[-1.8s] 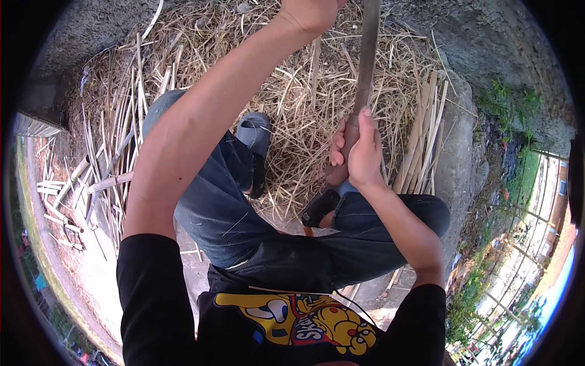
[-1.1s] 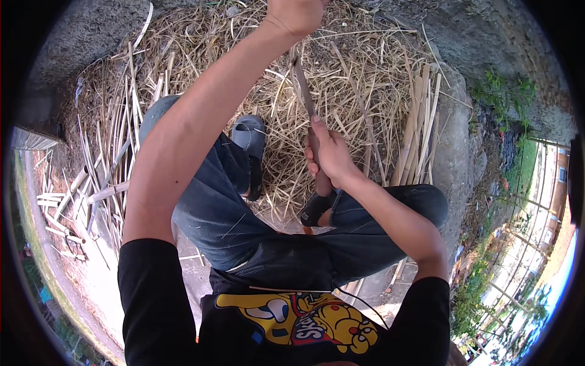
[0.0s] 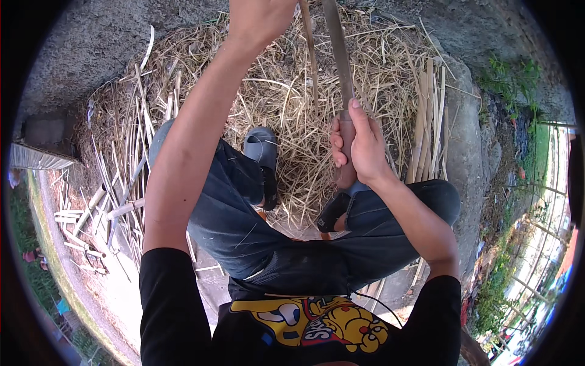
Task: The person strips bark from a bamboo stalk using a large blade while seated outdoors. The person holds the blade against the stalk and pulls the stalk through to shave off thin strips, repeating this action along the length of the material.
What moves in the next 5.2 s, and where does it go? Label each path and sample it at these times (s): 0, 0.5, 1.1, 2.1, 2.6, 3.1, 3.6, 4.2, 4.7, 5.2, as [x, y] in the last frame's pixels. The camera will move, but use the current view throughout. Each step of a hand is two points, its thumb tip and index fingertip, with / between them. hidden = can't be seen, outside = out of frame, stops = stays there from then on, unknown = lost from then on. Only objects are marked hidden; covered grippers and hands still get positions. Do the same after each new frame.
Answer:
machete with wooden handle: [346, 84] [347, 92] [346, 97] [338, 99] [324, 114] [319, 97] [317, 113] [319, 111] [320, 82] [316, 77]
long thin bamboo strip: [305, 18] [316, 21] [312, 19] [306, 14] [294, 17] [290, 9] [271, 5] [263, 5] [291, 2] [285, 4]
right hand: [356, 97]/[336, 128] [364, 103]/[341, 140] [367, 103]/[345, 143] [356, 101]/[337, 139] [338, 116]/[327, 149] [330, 118]/[317, 150] [324, 129]/[316, 159] [326, 128]/[316, 157] [330, 105]/[312, 142] [327, 100]/[311, 139]

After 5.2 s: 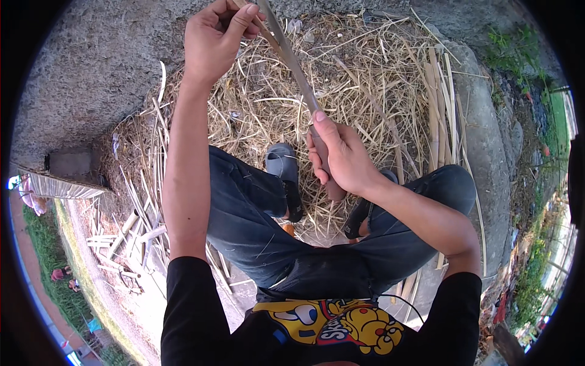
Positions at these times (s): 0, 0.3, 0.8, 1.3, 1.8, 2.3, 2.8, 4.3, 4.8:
machete with wooden handle: [306, 91] [315, 119] [326, 92] [340, 82] [306, 120] [309, 116] [352, 71] [325, 109] [345, 84]
long thin bamboo strip: [263, 31] [251, 40] [262, 36] [259, 41] [255, 43] [263, 45] [270, 50] [307, 67] [308, 69]
left hand: [249, 8]/[253, 11] [243, 12]/[245, 18] [246, 9]/[251, 11] [241, 7]/[247, 18] [244, 8]/[249, 19] [251, 5]/[256, 16] outside/[269, 18] outside/[283, 15] outside/[280, 13]
right hand: [318, 111]/[313, 150] [320, 124]/[322, 153] [332, 114]/[322, 145] [343, 101]/[334, 131] [317, 127]/[317, 155] [323, 123]/[323, 153] [362, 90]/[336, 114] [330, 118]/[319, 145] [346, 101]/[330, 130]

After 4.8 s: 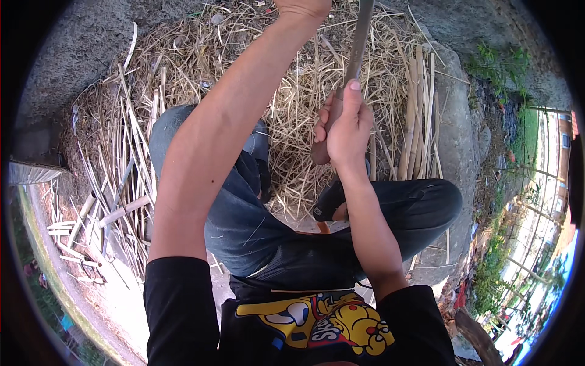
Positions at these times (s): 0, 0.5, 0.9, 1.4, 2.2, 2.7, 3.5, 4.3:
machete with wooden handle: [354, 64] [362, 74] [327, 87] [317, 117] [311, 59] [297, 45] [306, 93] [295, 64]
long thin bamboo strip: [321, 40] [322, 41] [323, 43] [318, 42] hidden hidden [308, 32] outside
right hand: [354, 81]/[327, 109] [354, 96]/[328, 120] [327, 101]/[307, 127] [316, 127]/[305, 148] [308, 78]/[290, 105] [291, 70]/[281, 93] [300, 105]/[292, 125] [286, 85]/[277, 104]

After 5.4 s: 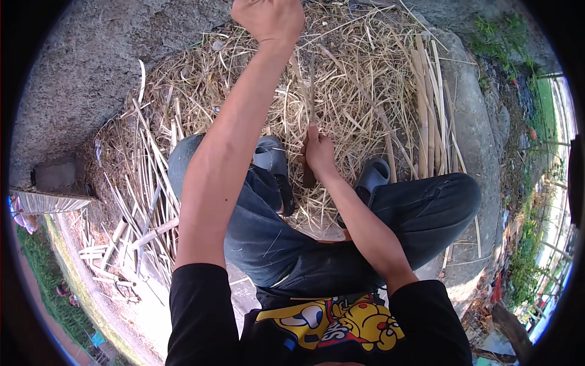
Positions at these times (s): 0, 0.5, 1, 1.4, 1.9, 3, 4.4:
machete with wooden handle: [312, 110] [313, 105] [315, 101] [312, 109] [320, 127] [296, 105] [218, 205]
long thin bamboo strip: [294, 57] [299, 71] [299, 65] [297, 66] [299, 64] [230, 220] [239, 176]
left hand: outside/[280, 2] outside outside outside outside [176, 275]/[195, 259] [234, 230]/[232, 232]
right hand: [310, 116]/[301, 140] [322, 109]/[310, 134] [321, 103]/[311, 130] [319, 108]/[311, 136] [319, 137]/[320, 155] [269, 172]/[282, 163] [264, 238]/[291, 218]

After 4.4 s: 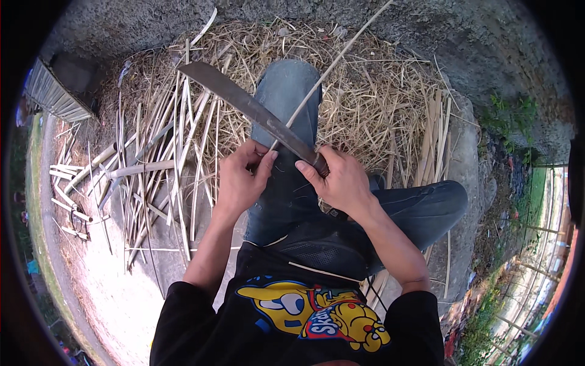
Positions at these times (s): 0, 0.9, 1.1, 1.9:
machete with wooden handle: [270, 122] [256, 129] [262, 100] [257, 103]
long thin bamboo strip: [302, 105] [290, 109] [287, 102] [272, 126]
left hand: [270, 152]/[264, 155] [281, 134]/[278, 136] [282, 132]/[277, 134] [250, 165]/[252, 190]
right hand: [299, 164]/[323, 161] [299, 138]/[327, 121] [297, 128]/[327, 113] [294, 129]/[322, 117]

